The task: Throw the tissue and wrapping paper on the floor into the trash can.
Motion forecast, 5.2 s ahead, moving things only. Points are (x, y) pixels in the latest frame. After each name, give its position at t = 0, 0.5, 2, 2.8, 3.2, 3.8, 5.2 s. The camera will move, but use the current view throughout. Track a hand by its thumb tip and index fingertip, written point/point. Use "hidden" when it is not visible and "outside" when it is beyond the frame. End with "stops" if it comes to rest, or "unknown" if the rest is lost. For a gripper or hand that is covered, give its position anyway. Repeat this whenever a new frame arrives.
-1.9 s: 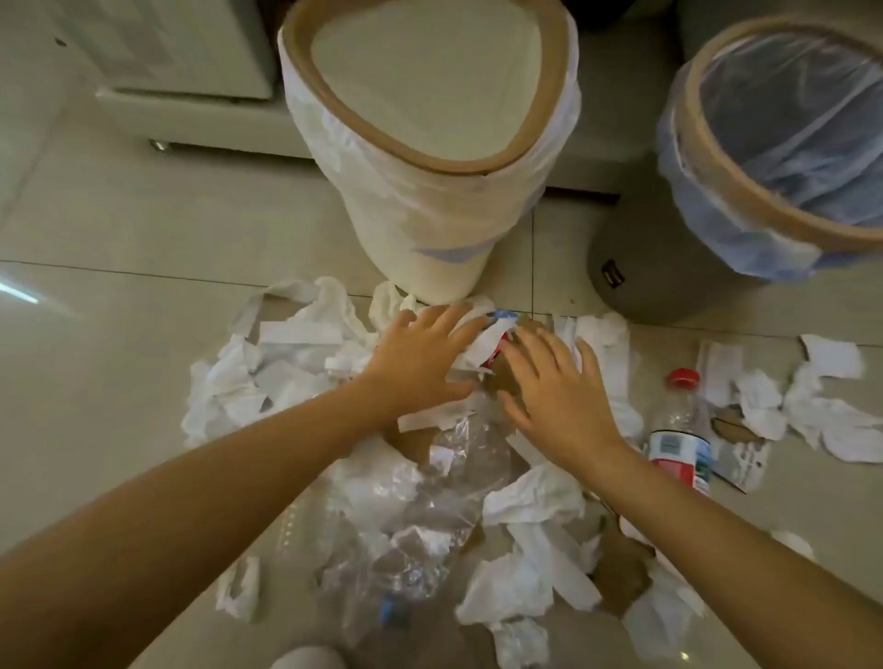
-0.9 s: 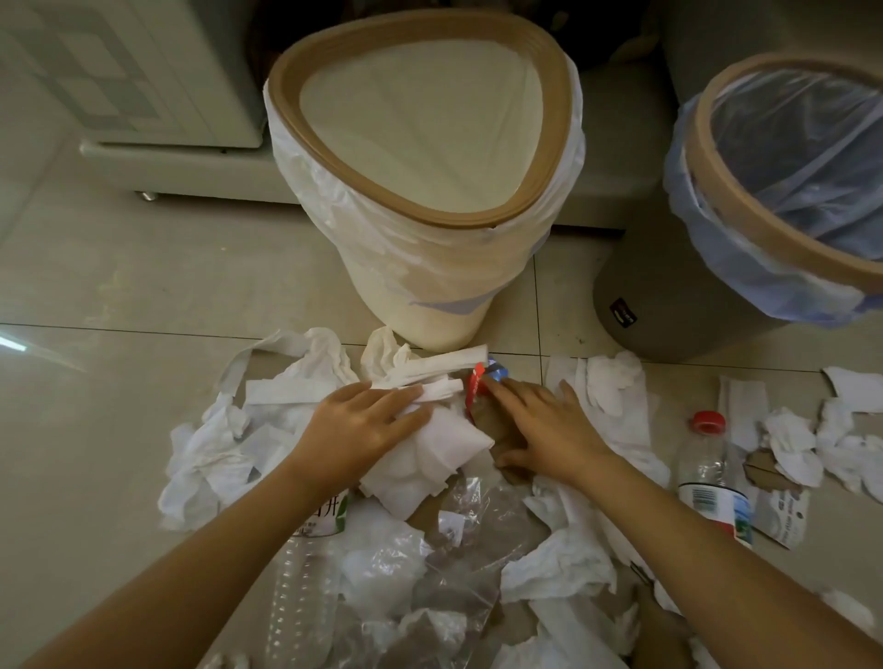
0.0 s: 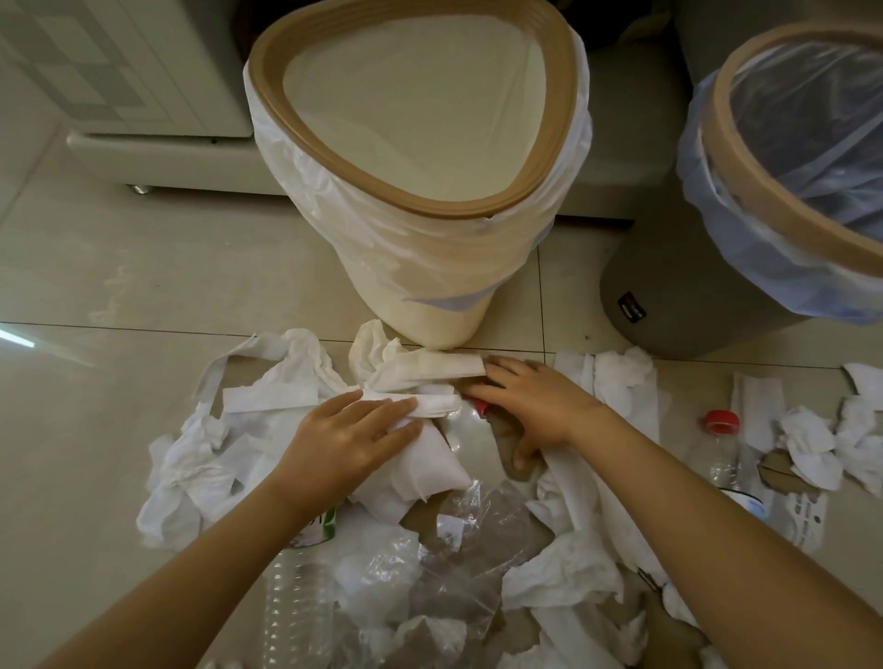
red and blue wrapper: (479, 404) (516, 429) (518, 81) hidden hidden hidden hidden
small folded white tissue: (421, 404) (438, 409) hidden hidden hidden hidden hidden
crumpled white tissue wad: (617, 390) (617, 390) (617, 390) (617, 390) (617, 390) (617, 390) (596, 480)
left hand: (388, 450)/(411, 425) (396, 449)/(426, 430) (364, 106)/(419, 42) (376, 167)/(372, 129) (525, 376)/(535, 341) (552, 418)/(618, 367) (446, 411)/(477, 401)
right hand: (514, 459)/(457, 381) (538, 442)/(496, 416) (509, 25)/outside (401, 117)/(394, 31) (598, 404)/(598, 343) (635, 506)/(637, 457) (552, 515)/(541, 484)

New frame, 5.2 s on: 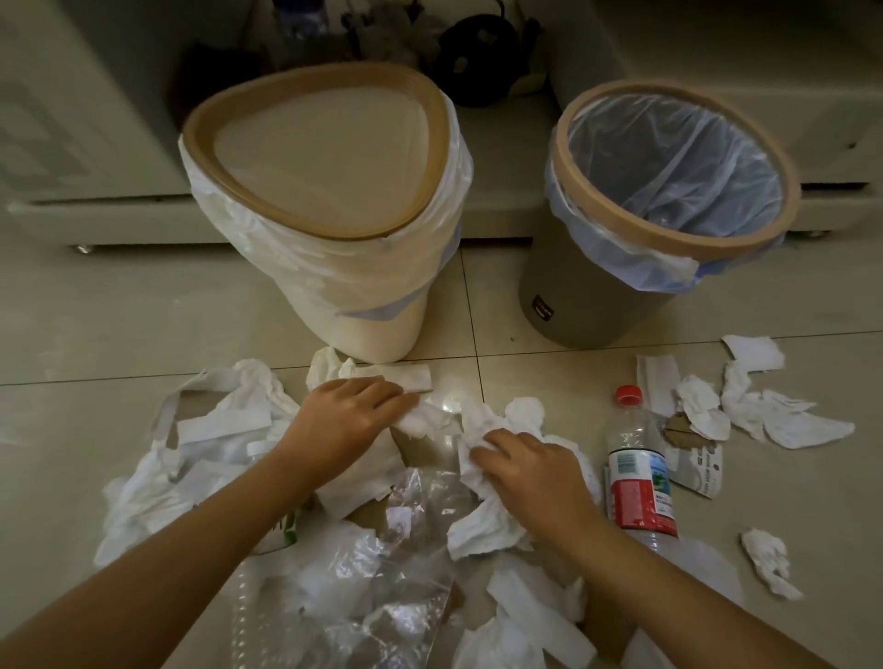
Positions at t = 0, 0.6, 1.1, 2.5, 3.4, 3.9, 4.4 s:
crumpled white tissue wad: (497, 435) (411, 329) (366, 65) hidden hidden hidden hidden
bunch of cream-white tissues: (352, 379) (352, 379) (352, 379) (352, 379) (352, 379) (329, 435) (309, 424)
left hand: (386, 410)/(412, 397) (329, 331)/(355, 297) (314, 89)/(306, 58) (235, 394)/(221, 337) (292, 422)/(271, 356) (257, 418)/(279, 413) (236, 399)/(256, 385)
right hand: (492, 493)/(479, 466) (440, 397)/(438, 360) (358, 201)/(354, 165) (289, 409)/(270, 358) (333, 441)/(314, 376) (339, 425)/(324, 403) (337, 411)/(318, 408)

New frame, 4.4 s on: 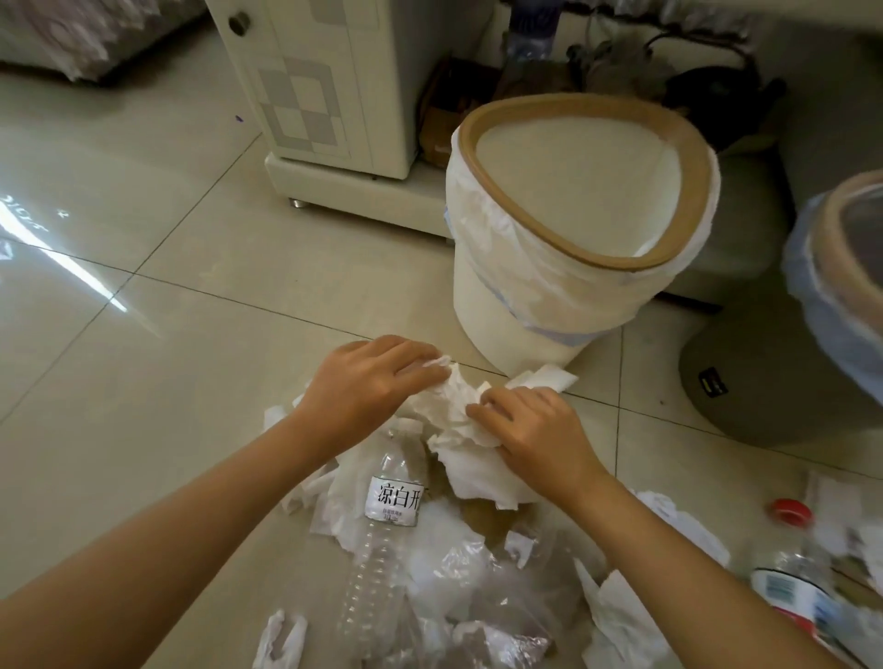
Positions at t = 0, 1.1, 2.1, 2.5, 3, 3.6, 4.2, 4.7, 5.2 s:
bunch of cream-white tissues: (466, 421) (616, 243) hidden hidden hidden hidden hidden hidden hidden
white paper strip with blue bit: hidden hidden hidden (381, 381) (381, 381) (415, 388) (415, 377) (427, 399) (427, 400)
cardboard strip with white paper: hidden (506, 485) (506, 485) (506, 485) (506, 485) (506, 485) (488, 470) (490, 467) (502, 473)
left hand: (418, 376)/(440, 370) (566, 195)/(616, 139) (440, 342)/(444, 301) (346, 432)/(355, 381) (372, 409)/(367, 347) (411, 391)/(399, 335) (407, 392)/(445, 389) (414, 420)/(452, 417) (412, 424)/(451, 418)
right hand: (493, 418)/(478, 408) (675, 270)/(688, 223) (506, 324)/(495, 280) (421, 422)/(409, 393) (416, 452)/(412, 433) (454, 443)/(453, 430) (497, 463)/(496, 417) (477, 448)/(517, 393) (475, 448)/(496, 424)

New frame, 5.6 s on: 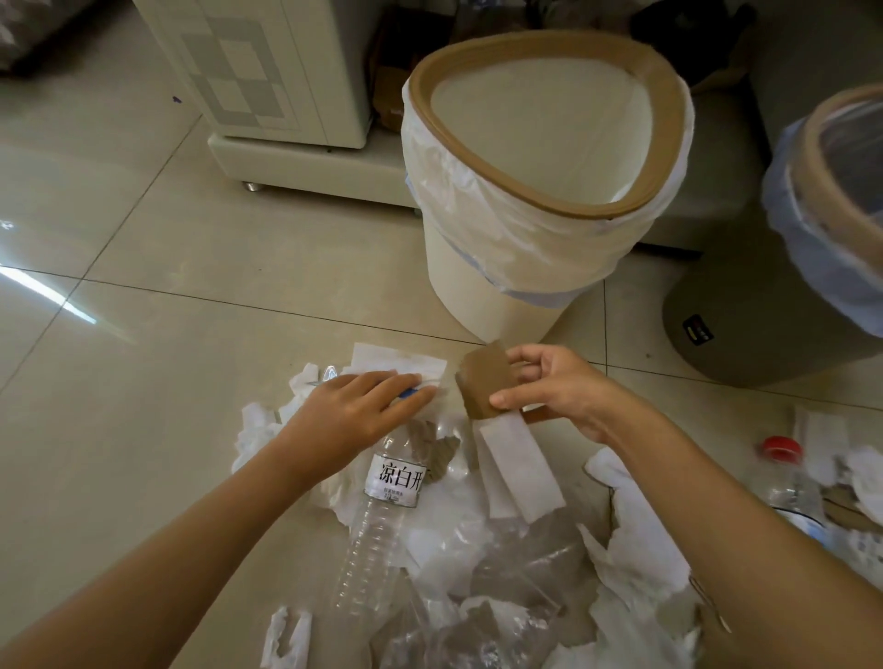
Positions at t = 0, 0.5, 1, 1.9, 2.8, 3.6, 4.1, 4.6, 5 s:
white paper strip with blue bit: (399, 368) (350, 311) (353, 61) hidden hidden hidden hidden hidden hidden
cardboard strip with white paper: (502, 428) (523, 395) (550, 245) (555, 108) (535, 161) stops
bunch of torn white tissues: (292, 421) (292, 421) (292, 421) (292, 421) (292, 421) (325, 443) (317, 444) (332, 426) (340, 421)
clear bottle with white label: (382, 517) (382, 517) (382, 517) (382, 517) (382, 517) (379, 536) (405, 531) (418, 509) (418, 509)
left hand: (384, 396)/(425, 387) (317, 342)/(383, 326) (353, 168)/(396, 113) (465, 132)/(517, 43) (454, 291)/(455, 259) (326, 434)/(326, 387) (289, 420)/(312, 407) (294, 391)/(321, 377) (296, 381)/(319, 370)
right hand: (494, 409)/(491, 368) (531, 359)/(526, 291) (593, 165)/(615, 88) (625, 56)/(650, 38) (537, 278)/(507, 276) (387, 501)/(396, 495) (376, 493)/(355, 455) (409, 447)/(402, 453) (411, 444)/(397, 437)

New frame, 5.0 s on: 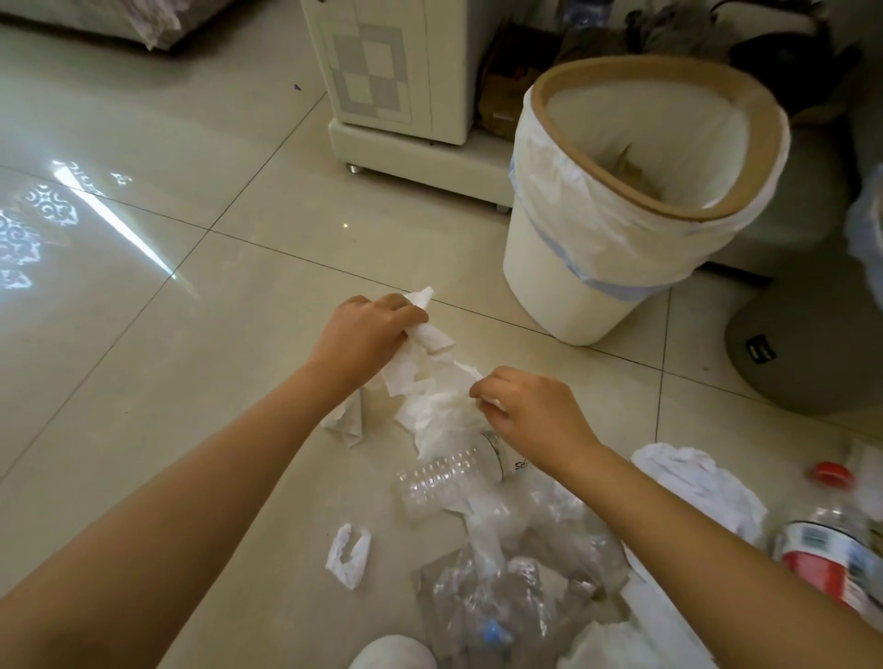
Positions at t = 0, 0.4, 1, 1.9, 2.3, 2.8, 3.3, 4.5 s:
bunch of torn white tissues: (428, 370) (412, 380) (443, 353) (666, 145) (650, 185) (650, 185) hidden hidden
cardboard scrap with clear plastic: hidden hidden hidden (593, 438) (593, 438) (593, 438) (593, 438) (597, 464)
large crumpled white tissue: (697, 497) (697, 497) (697, 497) (697, 497) (697, 497) (697, 497) (697, 497) (650, 531)
left hand: (391, 333)/(412, 326) (373, 353)/(394, 347) (402, 318)/(420, 312) (631, 125)/(693, 58) (655, 170)/(660, 119) (594, 419)/(601, 371) (573, 499)/(633, 444) (589, 445)/(606, 450)
right hand: (484, 400)/(471, 393) (474, 415)/(454, 409) (529, 360)/(521, 374) (720, 134)/(715, 104) (669, 188)/(681, 146) (645, 459)/(638, 407) (657, 562)/(673, 476) (660, 503)/(644, 466)

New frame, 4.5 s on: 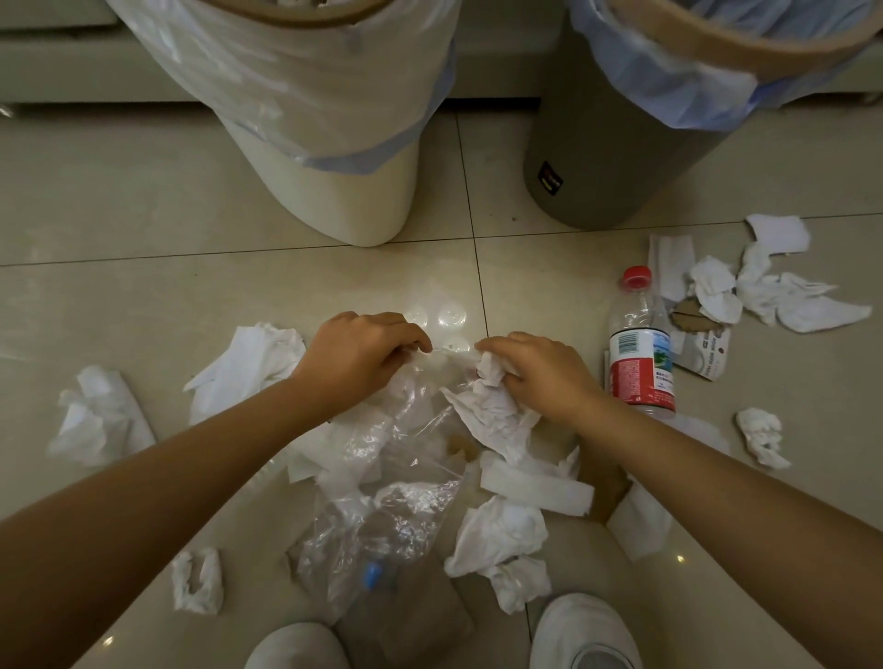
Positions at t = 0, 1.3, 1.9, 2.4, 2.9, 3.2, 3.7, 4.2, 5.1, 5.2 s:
cardboard scrap with clear plastic: (421, 366) (205, 30) hidden outside hidden hidden hidden hidden hidden hidden
large crumpled white tissue: (497, 403) (452, 132) outside outside outside outside outside hidden hidden hidden
left hand: (407, 350)/(424, 347) outside unknown
right hand: (499, 372)/(476, 343) (488, 129)/(503, 29) outside outside outside (373, 7)/outside (523, 332)/(534, 267) (525, 407)/(501, 344) (510, 384)/(487, 354) (505, 375)/(485, 357)

